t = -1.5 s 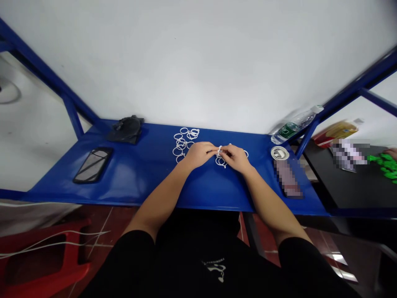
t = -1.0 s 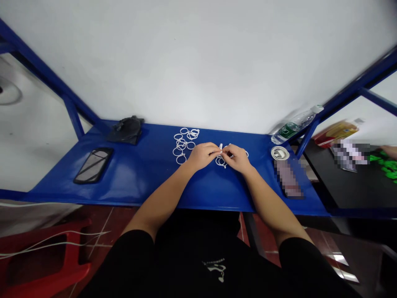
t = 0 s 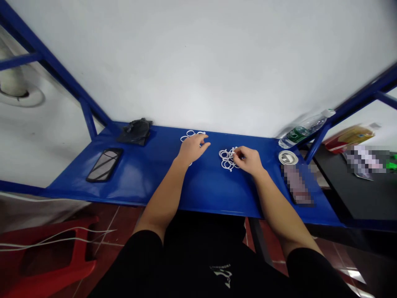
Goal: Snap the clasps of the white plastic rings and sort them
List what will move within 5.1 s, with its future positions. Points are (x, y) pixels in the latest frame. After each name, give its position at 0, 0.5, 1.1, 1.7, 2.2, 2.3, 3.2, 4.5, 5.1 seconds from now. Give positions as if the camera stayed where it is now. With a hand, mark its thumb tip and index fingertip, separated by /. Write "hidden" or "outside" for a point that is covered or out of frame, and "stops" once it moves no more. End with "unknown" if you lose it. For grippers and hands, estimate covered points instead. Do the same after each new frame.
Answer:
white plastic ring: (197, 148) (197, 148) (206, 150) (209, 151) (226, 154) (226, 154) (226, 153) hidden hidden
left hand: (209, 144)/(208, 138) (196, 150)/(193, 153) (213, 154)/(210, 148) (214, 149)/(215, 149) (227, 156)/(227, 155) (227, 156)/(226, 155) (224, 153)/(227, 152) stops
right hand: (235, 154)/(234, 154) (233, 153)/(232, 151) (235, 152)/(234, 153) (230, 153)/(229, 152) (227, 156)/(223, 154) (226, 157)/(223, 153) (228, 154)/(227, 153) (227, 155)/(224, 148) (228, 155)/(223, 151)

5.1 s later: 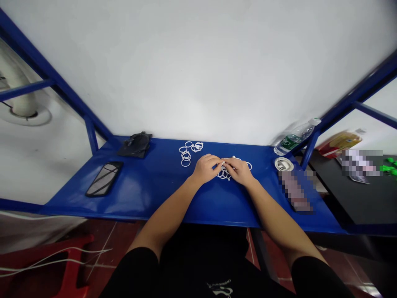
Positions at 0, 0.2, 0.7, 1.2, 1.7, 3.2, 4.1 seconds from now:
white plastic ring: (185, 163) (185, 163) (185, 163) (186, 162) (202, 159) (222, 164) hidden
white plastic ring: hidden hidden hidden hidden hidden (186, 156) (196, 159)
left hand: (221, 161)/(223, 164) (222, 162)/(223, 164) (221, 161)/(221, 163) (187, 157)/(182, 156) (201, 155)/(202, 152) (221, 163)/(223, 151) (193, 153)/(196, 150)
right hand: (224, 164)/(219, 160) (225, 165)/(219, 162) (225, 164)/(219, 163) (231, 158)/(230, 158) (228, 160)/(226, 159) (227, 164)/(227, 165) (228, 162)/(226, 162)

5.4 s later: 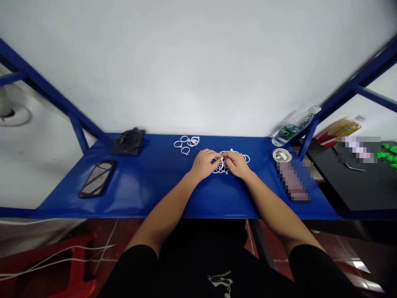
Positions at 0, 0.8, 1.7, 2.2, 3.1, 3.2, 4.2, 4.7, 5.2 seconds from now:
white plastic ring: (178, 144) (178, 144) (179, 144) (188, 151) (220, 156) (221, 156) hidden hidden hidden
white plastic ring: (185, 150) (185, 150) (185, 150) (185, 150) (185, 150) (185, 150) (194, 156) (198, 153) (210, 151)
left hand: (219, 157)/(221, 158) (219, 156)/(218, 158) (184, 145)/(180, 141) (191, 152)/(190, 148) (220, 157)/(223, 157) (220, 156)/(223, 157) (197, 150)/(196, 146) (192, 156)/(195, 151) (205, 153)/(209, 152)
right hand: (226, 157)/(218, 157) (221, 156)/(219, 158) (227, 153)/(226, 150) (225, 154)/(223, 154) (222, 157)/(219, 155) (222, 157)/(219, 155) (227, 156)/(224, 155) (227, 154)/(225, 153) (230, 157)/(228, 157)

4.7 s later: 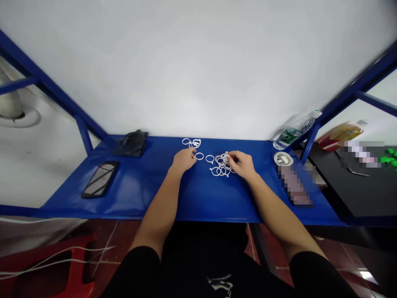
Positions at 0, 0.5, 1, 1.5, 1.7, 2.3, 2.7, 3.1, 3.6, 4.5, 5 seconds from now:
white plastic ring: (199, 156) (212, 154) (215, 152) (218, 160) (217, 161) (219, 161) hidden hidden hidden hidden hidden
white plastic ring: hidden hidden hidden (196, 143) (196, 143) (196, 143) (196, 143) (194, 146) (196, 144) (221, 160) (222, 164)
left hand: (193, 159)/(197, 153) (206, 155)/(210, 155) (207, 153)/(211, 150) (218, 158)/(222, 157) (219, 158)/(219, 160) (220, 158)/(220, 160) (202, 150)/(200, 143) (195, 151)/(195, 152) (199, 147)/(198, 149) (222, 161)/(223, 158) (222, 160)/(221, 161)
right hand: (228, 157)/(226, 156) (231, 160)/(229, 160) (227, 159)/(222, 153) (223, 161)/(218, 157) (224, 161)/(218, 157) (224, 159)/(220, 158) (230, 155)/(228, 154) (228, 156)/(226, 155) (228, 156)/(225, 154) (223, 160)/(221, 159) (224, 159)/(222, 162)

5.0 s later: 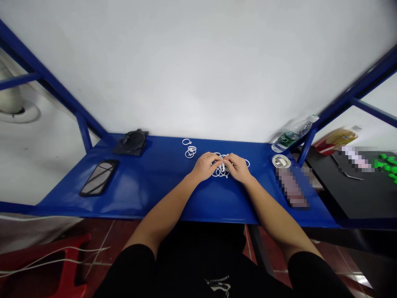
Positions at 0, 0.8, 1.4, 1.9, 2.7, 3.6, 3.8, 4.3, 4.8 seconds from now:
white plastic ring: (192, 150) (192, 149) (202, 144) (220, 159) hidden hidden hidden hidden hidden
white plastic ring: (189, 154) (189, 154) (189, 154) (189, 154) (190, 151) (220, 160) (220, 160) (221, 163) hidden
left hand: (222, 161)/(221, 162) (197, 152)/(195, 147) (200, 147)/(200, 146) (219, 158)/(220, 158) (197, 149)/(195, 145) (221, 161)/(221, 160) (221, 160)/(220, 160) (221, 160)/(222, 158) (192, 156)/(185, 154)

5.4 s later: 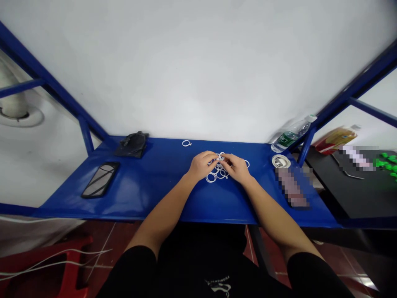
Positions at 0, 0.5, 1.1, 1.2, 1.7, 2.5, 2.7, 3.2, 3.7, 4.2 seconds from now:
white plastic ring: (186, 143) (186, 143) (186, 143) (185, 142) (187, 149) (217, 158) (216, 158) hidden hidden hidden
left hand: (218, 159)/(219, 158) (219, 160)/(218, 162) (203, 150)/(205, 148) (189, 147)/(192, 140) (191, 151)/(192, 147) (215, 157)/(217, 156) (213, 155)/(216, 154) (216, 163)/(214, 150) (221, 177)/(218, 155) (221, 172)/(215, 154)
right hand: (221, 162)/(219, 156) (221, 162)/(218, 158) (221, 162)/(219, 157) (221, 162)/(220, 156) (221, 162)/(219, 158) (220, 162)/(218, 160) (221, 161)/(219, 160) (221, 170)/(224, 151) (217, 174)/(216, 152) (222, 174)/(224, 150)

